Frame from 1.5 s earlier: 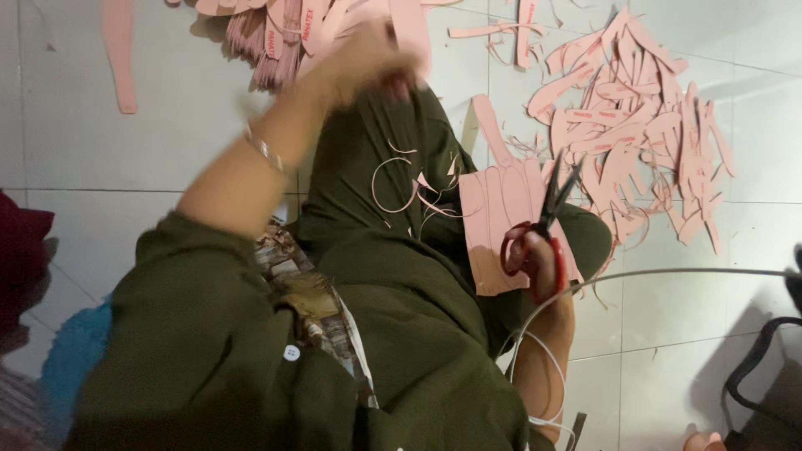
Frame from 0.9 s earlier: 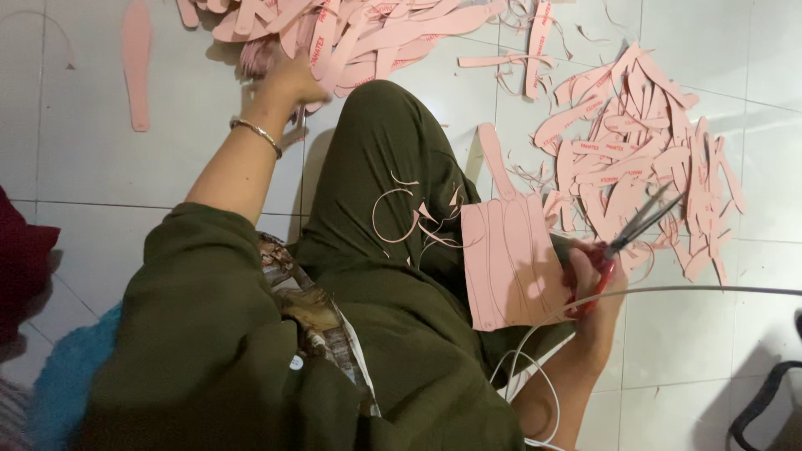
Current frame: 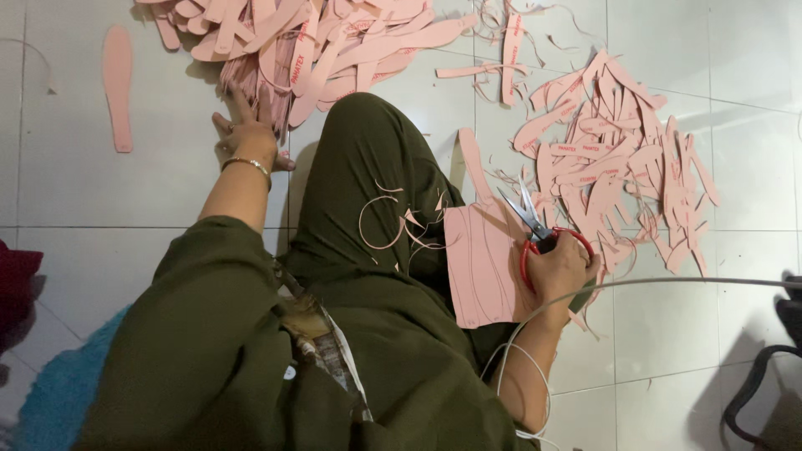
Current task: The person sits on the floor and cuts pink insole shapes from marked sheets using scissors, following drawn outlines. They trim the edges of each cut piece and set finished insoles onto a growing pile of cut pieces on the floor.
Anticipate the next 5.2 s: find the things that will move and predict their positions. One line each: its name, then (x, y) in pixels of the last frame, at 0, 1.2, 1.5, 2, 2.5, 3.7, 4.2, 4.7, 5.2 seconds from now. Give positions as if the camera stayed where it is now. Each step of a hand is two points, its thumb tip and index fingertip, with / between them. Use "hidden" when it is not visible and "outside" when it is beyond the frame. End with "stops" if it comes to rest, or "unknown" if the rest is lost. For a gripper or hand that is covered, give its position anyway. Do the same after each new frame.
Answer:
red-handled scissors: (543, 234) (508, 254) (509, 253) (514, 258) (515, 252) (695, 417) (700, 416) (681, 395) (704, 325)
pink sheet with drawn outlines: (490, 263) (480, 265) (481, 268) (483, 272) (482, 264) (610, 327) (612, 340) (612, 350) (687, 313)
left hand: (304, 172)/(262, 69) (321, 214)/(320, 141) (339, 227)/(318, 145) (335, 227)/(318, 143) (333, 225)/(322, 142) (345, 212)/(319, 129) (340, 207)/(320, 126) (322, 193)/(319, 130) (163, 59)/(111, 30)
right hand: (517, 231)/(556, 230) (490, 243)/(526, 242) (490, 242)/(525, 239) (494, 245)/(527, 246) (497, 241)/(533, 238) (645, 380)/(668, 382) (657, 396)/(675, 378) (642, 387)/(650, 365) (594, 278)/(592, 266)

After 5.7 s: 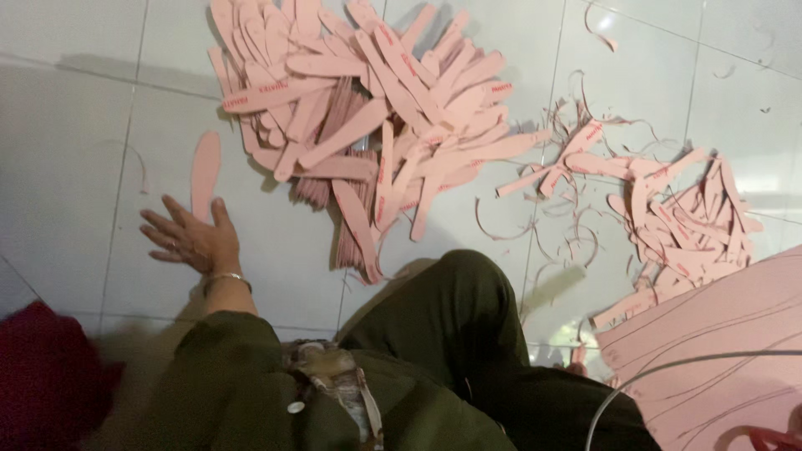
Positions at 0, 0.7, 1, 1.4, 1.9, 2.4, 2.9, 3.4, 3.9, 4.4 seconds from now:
red-handled scissors: (771, 438) (730, 433) outside outside (631, 446) (602, 429) (649, 313) (719, 375) (635, 431) (631, 447)
pink sheet with drawn outlines: (714, 363) (649, 339) (627, 417) (629, 388) (589, 353) (544, 362) (547, 273) (589, 315) (548, 361) (560, 344)
right hand: (608, 336)/(606, 328) (738, 393)/(734, 389) outside outside (627, 401)/(632, 397) (596, 395)/(596, 396) (619, 291)/(621, 300) (660, 348)/(673, 346) (599, 397)/(613, 398) (612, 417)/(599, 415)

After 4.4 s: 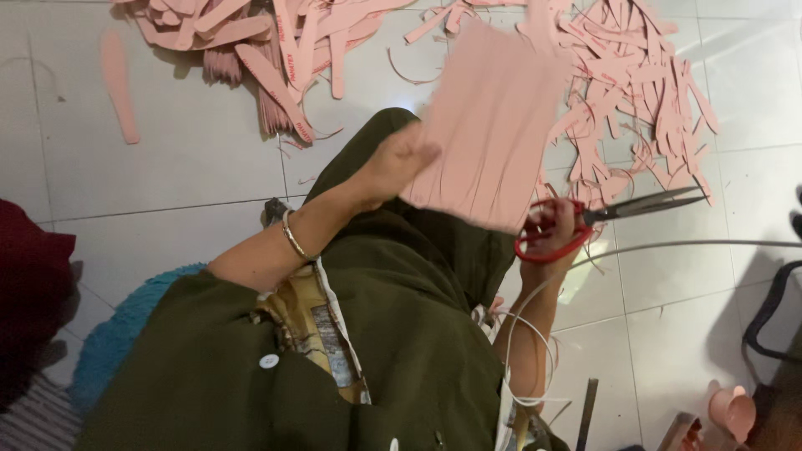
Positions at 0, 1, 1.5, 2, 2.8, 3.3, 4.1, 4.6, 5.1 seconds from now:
red-handled scissors: (589, 218) (483, 250) (484, 260) (483, 258) (490, 261) (491, 260) (485, 247) (496, 260) (486, 252)
pink sheet with drawn outlines: (486, 125) (532, 124) (539, 134) (515, 134) (517, 142) (499, 130) (489, 119) (453, 77) (510, 114)
left hand: (444, 142)/(455, 123) (456, 194)/(462, 124) (458, 203)/(468, 136) (461, 196)/(460, 130) (462, 205)/(461, 205) (460, 206)/(459, 217) (450, 183)/(450, 195) (424, 123)/(405, 134) (458, 179)/(451, 193)
right hand: (564, 198)/(555, 205) (459, 275)/(452, 251) (457, 274)/(455, 265) (455, 276)/(450, 266) (460, 273)/(459, 256) (466, 268)/(478, 279) (465, 259)/(457, 256) (500, 283)/(475, 262) (485, 271)/(470, 266)

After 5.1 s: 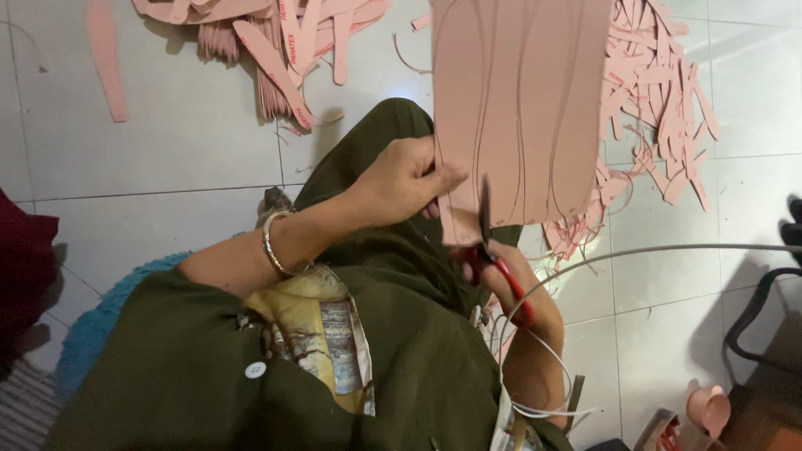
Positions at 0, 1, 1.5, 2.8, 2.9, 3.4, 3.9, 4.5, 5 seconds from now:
red-handled scissors: (485, 251) (494, 249) (488, 250) (495, 246) (497, 246) (494, 241) (498, 298) (481, 241) (485, 237)
pink sheet with drawn outlines: (519, 113) (517, 133) (538, 151) (541, 164) (540, 163) (542, 165) (510, 152) (470, 87) (508, 123)
left hand: (462, 177)/(453, 190) (477, 205)/(448, 224) outside/(442, 449) (480, 193)/(460, 198) (479, 194)/(462, 198) (475, 194)/(451, 201) (461, 181)/(459, 186) (433, 113)/(415, 121) (457, 153)/(440, 156)
right hand: (483, 270)/(467, 264) (472, 258)/(464, 259) (464, 242)/(456, 250) (457, 267)/(455, 265) (458, 268)/(456, 263) (454, 268)/(451, 259) (464, 255)/(458, 255) (484, 261)/(462, 254) (491, 250)/(471, 259)

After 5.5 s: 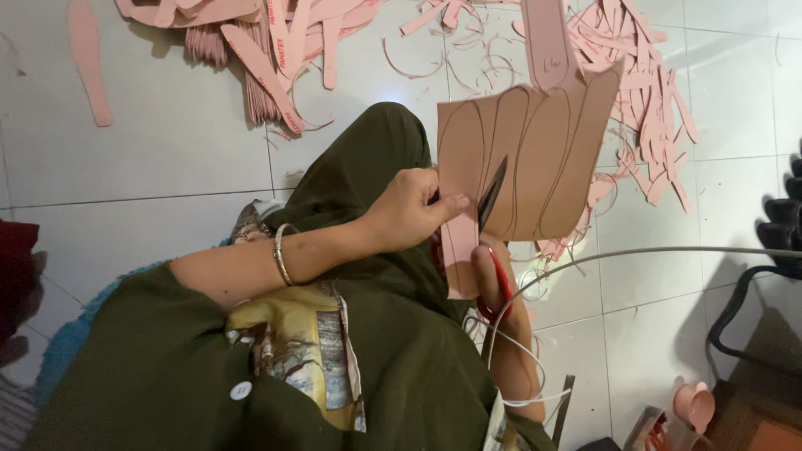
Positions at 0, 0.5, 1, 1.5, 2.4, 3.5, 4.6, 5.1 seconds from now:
red-handled scissors: (482, 228) (480, 239) (477, 239) (474, 242) (467, 247) (471, 244) (478, 223) (482, 224)
pink sheet with drawn outlines: (524, 165) (530, 176) (521, 186) (516, 190) (513, 196) (512, 194) (510, 183) (513, 190)
left hand: (465, 201)/(446, 209) (468, 199)/(438, 213) (473, 189)/(449, 197) (474, 197)/(447, 210) (473, 191)/(441, 200) (471, 196)/(463, 196) (475, 194)/(492, 176) (473, 199)/(463, 199)
right hand: (476, 252)/(456, 243) (470, 254)/(459, 257) (468, 262)/(455, 257) (467, 263)/(453, 258) (463, 266)/(455, 260) (467, 261)/(455, 256) (477, 243)/(459, 240) (488, 240)/(471, 249)

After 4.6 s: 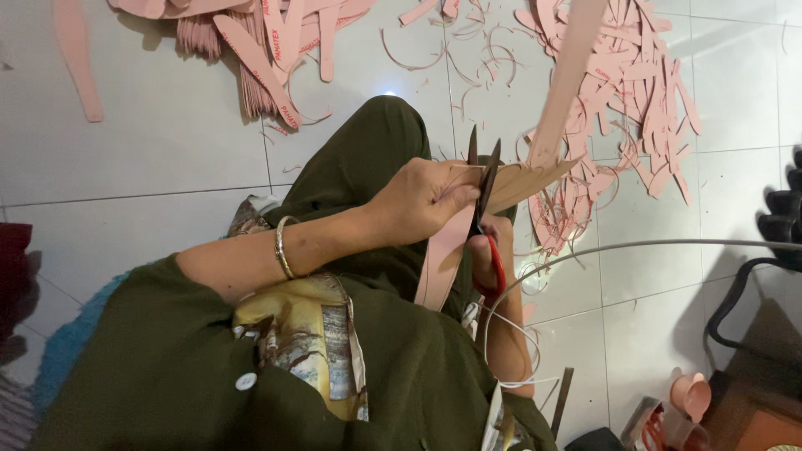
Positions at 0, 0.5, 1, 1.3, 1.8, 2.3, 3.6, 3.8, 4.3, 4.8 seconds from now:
red-handled scissors: (479, 219) (483, 219) (559, 168) (526, 146) (522, 179) (470, 209) (479, 223) (477, 223) (472, 230) (469, 240)
pink sheet with drawn outlines: (514, 184) (516, 191) (408, 141) stops
pink insole strip: hidden hidden (438, 197) (464, 160) (429, 89) (390, 89) (424, 96) (432, 95) (448, 97) (465, 108)
left hand: (476, 191)/(493, 172) (474, 196)/(464, 195) (460, 173)/(468, 131) (447, 170)/(466, 146) (476, 163)/(478, 164) (468, 165)/(472, 170) (473, 192)/(467, 202) (472, 190)/(467, 197) (466, 202)/(459, 206) (461, 225)/(457, 225)
right hand: (478, 240)/(459, 236) (489, 237)/(472, 244) (530, 181)/(519, 161) (497, 162)/(501, 158) (496, 175)/(485, 173) (458, 228)/(441, 196) (488, 253)/(451, 243) (481, 248)/(448, 249) (488, 250)/(442, 251) (491, 244)/(445, 242)

